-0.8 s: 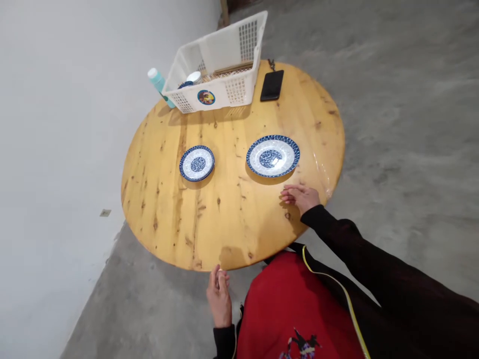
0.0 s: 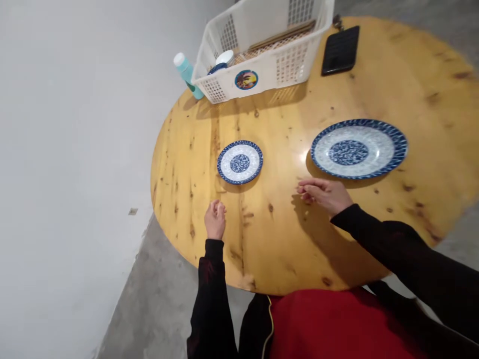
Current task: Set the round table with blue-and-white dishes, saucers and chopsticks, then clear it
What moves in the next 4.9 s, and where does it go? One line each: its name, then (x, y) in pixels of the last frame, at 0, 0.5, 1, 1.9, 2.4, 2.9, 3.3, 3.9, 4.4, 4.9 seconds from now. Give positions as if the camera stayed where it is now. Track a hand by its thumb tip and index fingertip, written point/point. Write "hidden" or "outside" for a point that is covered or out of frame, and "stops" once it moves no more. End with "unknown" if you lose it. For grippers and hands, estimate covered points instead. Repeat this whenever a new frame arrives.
blue-and-white patterned plate: (239, 163) (239, 163) (238, 159) (255, 221) (255, 222) (259, 222) (256, 221) stops
left hand: (221, 203)/(222, 202) (221, 170)/(220, 166) (221, 167)/(219, 159) (235, 221)/(232, 206) unknown
right hand: (301, 187)/(299, 186) (262, 166)/(265, 165) (260, 165)/(259, 167) (275, 237)/(279, 236) (275, 238)/(279, 236) (287, 239)/(290, 238) (278, 236)/(280, 235) stops

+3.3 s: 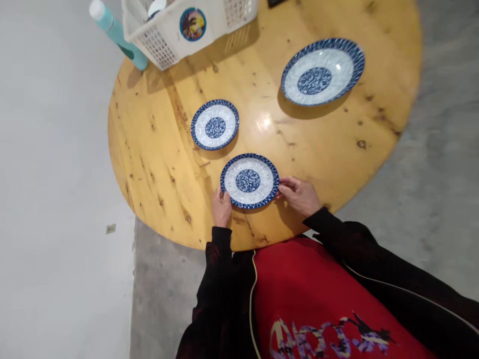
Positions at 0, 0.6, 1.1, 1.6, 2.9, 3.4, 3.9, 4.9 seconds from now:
right hand: (274, 186)/(275, 185) (274, 187)/(273, 184) (272, 187)/(272, 184) (273, 187)/(272, 185) (272, 188)/(269, 184) (271, 188)/(270, 184) (319, 184)/(321, 180) (317, 232)/(316, 225)

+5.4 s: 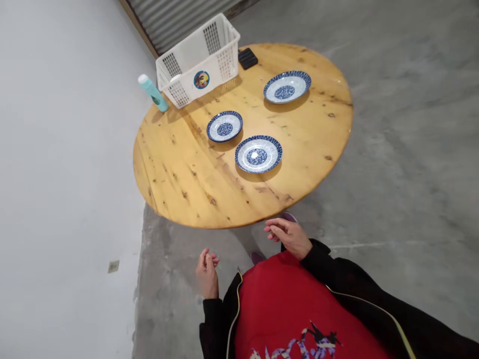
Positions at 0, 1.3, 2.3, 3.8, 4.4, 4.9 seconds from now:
blue-and-white patterned plate: (225, 127) (225, 127) (225, 127) (222, 121) (190, 173) (184, 174)
left hand: (210, 252)/(210, 249) (222, 175)/(223, 177) (218, 176)/(222, 177) (203, 134)/(200, 127) (177, 176)/(179, 169) unknown
right hand: (268, 226)/(265, 225) (263, 162)/(267, 170) (262, 168)/(267, 170) (233, 128)/(234, 127) (196, 182)/(200, 181) (190, 186)/(193, 185)

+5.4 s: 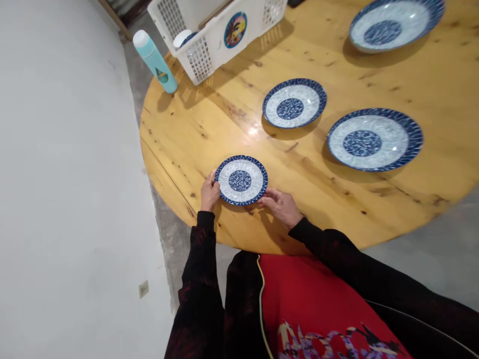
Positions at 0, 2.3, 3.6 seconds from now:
blue-and-white patterned plate: (241, 181) (229, 187) (229, 187)
left hand: (219, 182)/(220, 169) (206, 272)/(205, 263) (167, 235)/(174, 225)

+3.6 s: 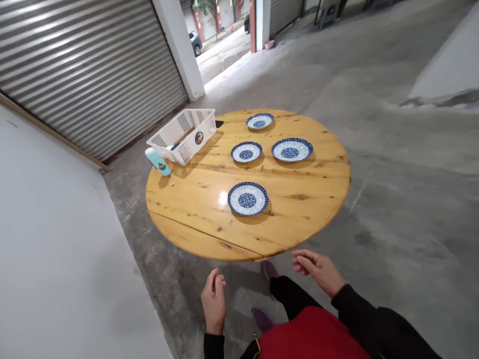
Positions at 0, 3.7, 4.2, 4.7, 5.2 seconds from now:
blue-and-white patterned plate: (246, 153) (195, 191) (191, 191) (189, 189) (187, 185)
right hand: (295, 257)/(291, 256) (205, 192)/(204, 192) (202, 192)/(201, 192) (201, 191)/(201, 193) (206, 219)/(211, 227)

